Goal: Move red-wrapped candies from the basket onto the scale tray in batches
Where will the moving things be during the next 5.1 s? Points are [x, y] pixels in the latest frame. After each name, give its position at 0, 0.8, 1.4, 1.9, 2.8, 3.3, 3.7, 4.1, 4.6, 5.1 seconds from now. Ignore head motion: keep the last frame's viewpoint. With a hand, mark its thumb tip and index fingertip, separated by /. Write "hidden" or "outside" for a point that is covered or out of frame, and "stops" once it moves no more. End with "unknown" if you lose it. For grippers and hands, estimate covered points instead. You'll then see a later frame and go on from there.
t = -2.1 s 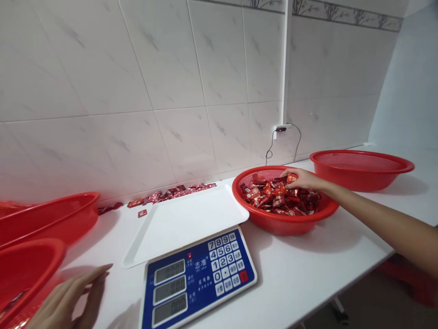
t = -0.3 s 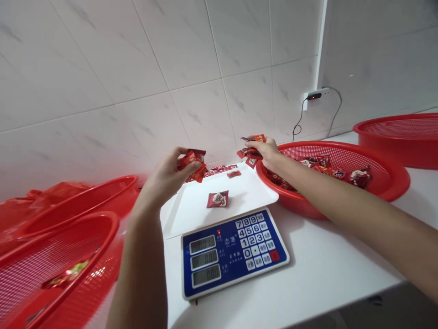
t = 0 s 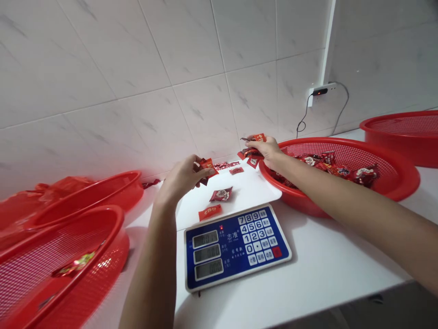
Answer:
handful of red-wrapped candies: [252, 150] [251, 152] [252, 152] [252, 154] [250, 155] [243, 160] stops
small bunch of red-wrapped candies: [205, 170] [204, 177] [197, 179] [194, 170] [224, 193] stops
left hand: [215, 168]/[205, 167] [217, 177]/[205, 180] [209, 177]/[198, 182] [198, 161]/[191, 164] [214, 150]/[208, 159] [241, 175]/[238, 170] [234, 171]/[227, 169] [215, 162]/[212, 162] [218, 163]/[213, 162] [226, 168]/[222, 167]
right hand: [245, 145]/[248, 139] [244, 148]/[247, 141] [245, 148]/[248, 141] [244, 150]/[247, 143] [242, 152]/[243, 144] [231, 164]/[231, 159] [232, 160]/[232, 154] [235, 154]/[235, 149] [234, 155]/[232, 150] [234, 153]/[232, 148]

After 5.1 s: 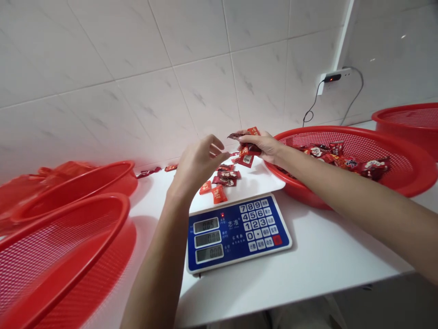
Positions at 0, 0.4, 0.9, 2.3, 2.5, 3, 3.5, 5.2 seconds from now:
handful of red-wrapped candies: [247, 146] [247, 143] [256, 139] [255, 141] [254, 140] [243, 149] [265, 132] [257, 132]
small orange-red wrapped candy: hidden [241, 150] [241, 190] [241, 190] [241, 190] [241, 190] [241, 190] hidden
left hand: [228, 155]/[224, 154] [236, 162]/[234, 159] [215, 153]/[213, 150] [212, 145]/[208, 138] [213, 144]/[208, 137] [215, 145]/[209, 138] [231, 161]/[219, 142] [84, 252]/[86, 234]
right hand: [237, 140]/[235, 135] [236, 134]/[236, 132] [245, 135]/[249, 132] [243, 138]/[245, 134] [242, 138]/[246, 134] [233, 152]/[235, 149] [254, 127]/[257, 124] [248, 136]/[251, 130]

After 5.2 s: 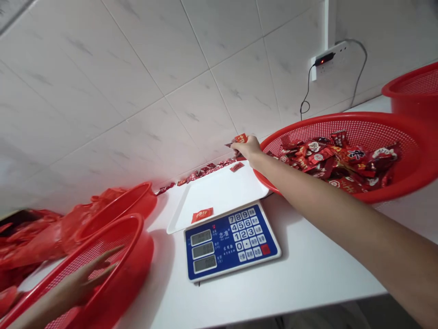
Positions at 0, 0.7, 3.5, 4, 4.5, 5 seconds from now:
handful of red-wrapped candies: hidden hidden hidden [270, 166] [267, 142] [236, 164]
left hand: [102, 270]/[106, 255] [224, 177]/[228, 169] unknown
right hand: [231, 148]/[232, 141] [230, 138]/[233, 139] [265, 159]/[261, 159] [271, 179]/[264, 171] [261, 148]/[257, 143] [226, 169]/[227, 163]

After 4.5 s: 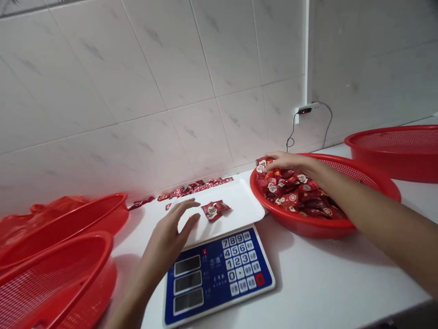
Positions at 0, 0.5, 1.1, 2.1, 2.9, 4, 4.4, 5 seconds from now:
handful of red-wrapped candies: [267, 168] [240, 185] [243, 188] [243, 189] [253, 186] stops
left hand: [198, 209]/[200, 204] [228, 188]/[228, 183] [198, 195]/[198, 190] [219, 186]/[217, 181] [205, 171]/[197, 182] [213, 185]/[207, 195] [240, 202]/[235, 194] [197, 208]/[196, 205]
right hand: [261, 173]/[256, 167] [232, 188]/[230, 182] [233, 191]/[237, 185] [234, 192]/[235, 186] [238, 185]/[236, 179] [238, 185]/[236, 179] [236, 186]/[234, 178] [236, 185]/[233, 181]

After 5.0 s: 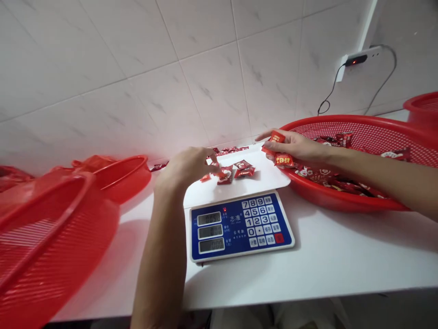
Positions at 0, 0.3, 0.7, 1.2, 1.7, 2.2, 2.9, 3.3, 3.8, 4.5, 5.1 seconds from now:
handful of red-wrapped candies: [279, 150] [277, 150] [277, 151] [275, 151] [270, 154] [273, 153] [271, 154] [268, 158] hidden hidden hidden
left hand: [214, 168]/[213, 166] [221, 129]/[215, 133] [217, 113]/[208, 121] [242, 129]/[238, 132] [228, 146]/[228, 143] [218, 134]/[211, 123] [240, 140]/[237, 135] [257, 155]/[258, 156] [228, 156]/[229, 152] [229, 158]/[232, 153] [251, 157]/[246, 146]
right hand: [260, 145]/[256, 141] [259, 147]/[255, 143] [259, 148]/[255, 143] [259, 155]/[253, 144] [254, 159]/[248, 149] [255, 155]/[252, 146] [257, 165]/[250, 142] [254, 175]/[243, 144] [258, 160]/[252, 144] [258, 160]/[253, 147] [274, 138]/[272, 133]

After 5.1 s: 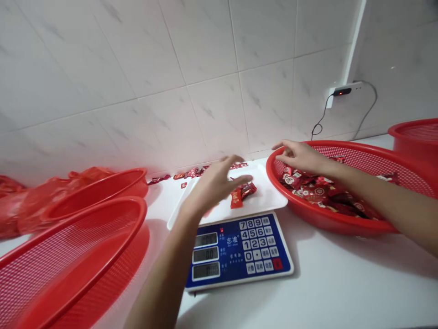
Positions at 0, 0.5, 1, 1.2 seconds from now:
batch of red-wrapped candies: [242, 191] [237, 187] [247, 184] [248, 186]
left hand: [251, 177]/[246, 166] [240, 201]/[230, 166] [255, 191]/[253, 183] [259, 197]/[254, 179]
right hand: [272, 159]/[270, 153] [249, 196]/[237, 189] [253, 188]/[248, 180] [253, 188]/[251, 182]

